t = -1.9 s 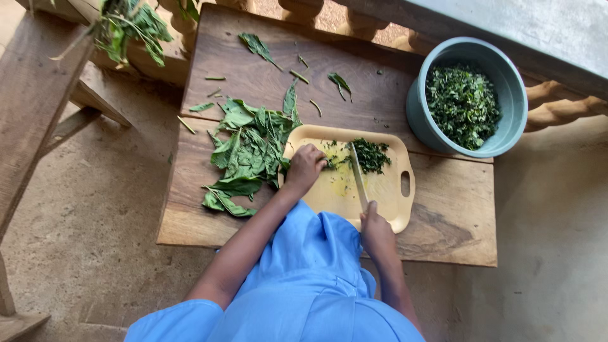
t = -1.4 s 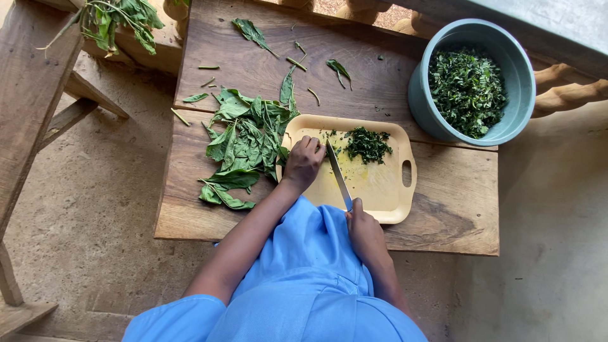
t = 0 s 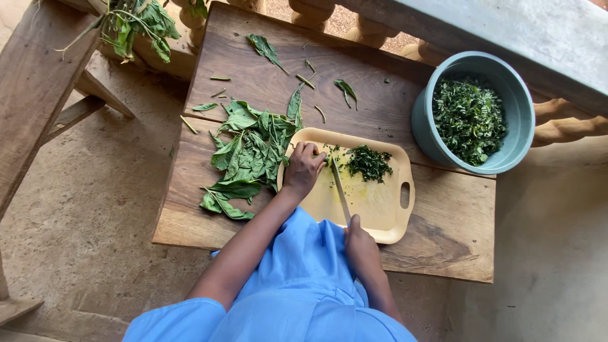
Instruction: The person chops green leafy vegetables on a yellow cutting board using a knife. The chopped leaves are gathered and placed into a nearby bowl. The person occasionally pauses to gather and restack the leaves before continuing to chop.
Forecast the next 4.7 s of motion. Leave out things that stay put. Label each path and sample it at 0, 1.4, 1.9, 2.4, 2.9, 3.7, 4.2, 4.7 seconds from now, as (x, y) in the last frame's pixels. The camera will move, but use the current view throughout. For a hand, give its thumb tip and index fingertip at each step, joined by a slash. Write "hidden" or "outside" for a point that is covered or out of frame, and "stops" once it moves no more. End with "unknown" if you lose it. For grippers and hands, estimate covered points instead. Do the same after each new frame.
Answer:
kitchen knife with blue handle: (341, 194) (341, 186) (335, 184) (337, 184) (356, 197) (341, 188) (337, 184) (360, 193)
right hand: (346, 228)/(354, 227) (346, 217)/(354, 211) (346, 213)/(348, 211) (346, 219)/(348, 215) (358, 228)/(368, 219) (347, 221)/(354, 211) (340, 216)/(345, 210) (363, 227)/(373, 224)

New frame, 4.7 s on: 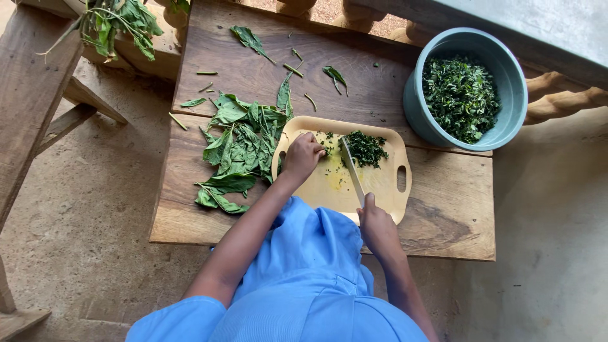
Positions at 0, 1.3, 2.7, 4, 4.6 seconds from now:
kitchen knife with blue handle: (354, 177) (326, 166) (338, 170) (332, 171) (323, 175)
left hand: (324, 152)/(323, 149) (319, 148)/(316, 146) (321, 151)/(321, 141) (313, 144)/(311, 144) (310, 143)/(307, 147)
right hand: (360, 211)/(370, 207) (329, 195)/(335, 192) (343, 201)/(353, 187) (339, 203)/(347, 193) (326, 202)/(333, 192)

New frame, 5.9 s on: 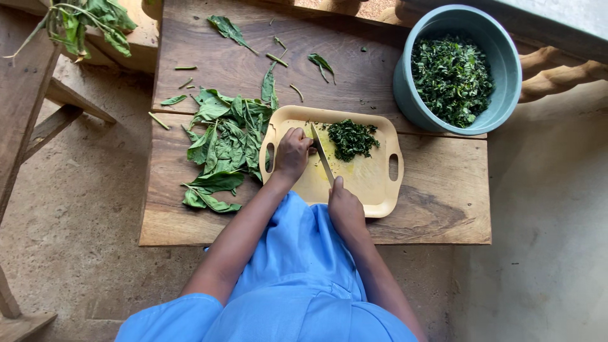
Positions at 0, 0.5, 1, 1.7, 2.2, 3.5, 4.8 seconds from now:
kitchen knife with blue handle: (326, 163) (322, 159) (317, 158) (341, 174) (326, 171) (346, 174) (321, 162)
right hand: (331, 190)/(338, 189) (330, 185)/(333, 186) (328, 190)/(331, 189) (344, 202)/(353, 196) (332, 203)/(339, 196) (350, 206)/(359, 197) (329, 200)/(335, 194)

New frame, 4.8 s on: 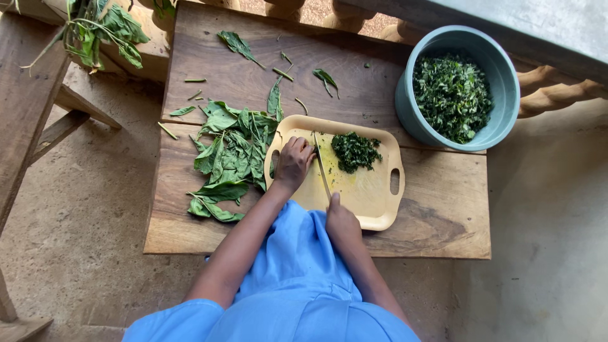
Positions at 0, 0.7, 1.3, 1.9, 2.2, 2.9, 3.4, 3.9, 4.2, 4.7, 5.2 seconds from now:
kitchen knife with blue handle: (323, 173) (327, 173) (333, 183) (326, 171) (329, 178) (342, 192) (338, 190) (334, 184) (329, 176) (332, 188) (361, 189)
right hand: (330, 210)/(337, 205) (337, 204)/(342, 202) (347, 226)/(352, 212) (340, 205)/(345, 202) (343, 213)/(348, 208) (354, 221)/(362, 217) (351, 228)/(358, 219) (344, 218)/(353, 214) (338, 209)/(347, 207) (339, 220)/(350, 215) (369, 228)/(378, 223)

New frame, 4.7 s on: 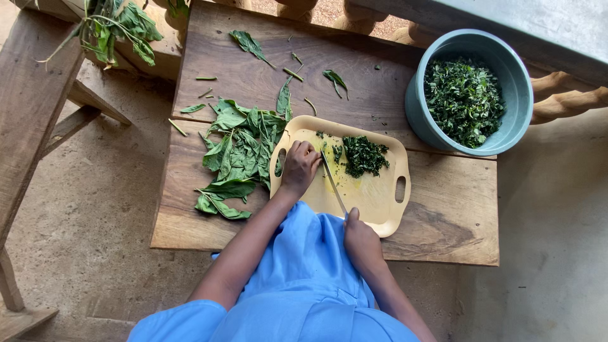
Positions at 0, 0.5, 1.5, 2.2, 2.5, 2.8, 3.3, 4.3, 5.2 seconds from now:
kitchen knife with blue handle: (335, 189) (364, 191) (340, 186) (333, 175) (344, 186) (347, 187) (334, 185) (340, 188) (339, 182)
right hand: (342, 221)/(352, 217) (372, 230)/(381, 226) (352, 223)/(361, 219) (347, 210)/(354, 206) (360, 223)/(369, 216) (352, 220)/(365, 219) (342, 220)/(352, 220) (353, 224)/(361, 221) (352, 214)/(358, 206)

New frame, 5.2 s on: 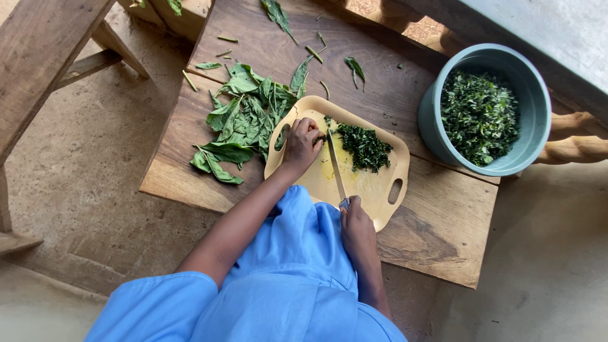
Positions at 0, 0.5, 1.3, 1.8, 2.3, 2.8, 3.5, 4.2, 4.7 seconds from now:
right hand: (343, 208)/(350, 202) (340, 208)/(344, 178) (338, 211)/(343, 185) (348, 206)/(353, 183) (341, 210)/(345, 185) (335, 201)/(341, 176) (331, 211)/(341, 185) stops

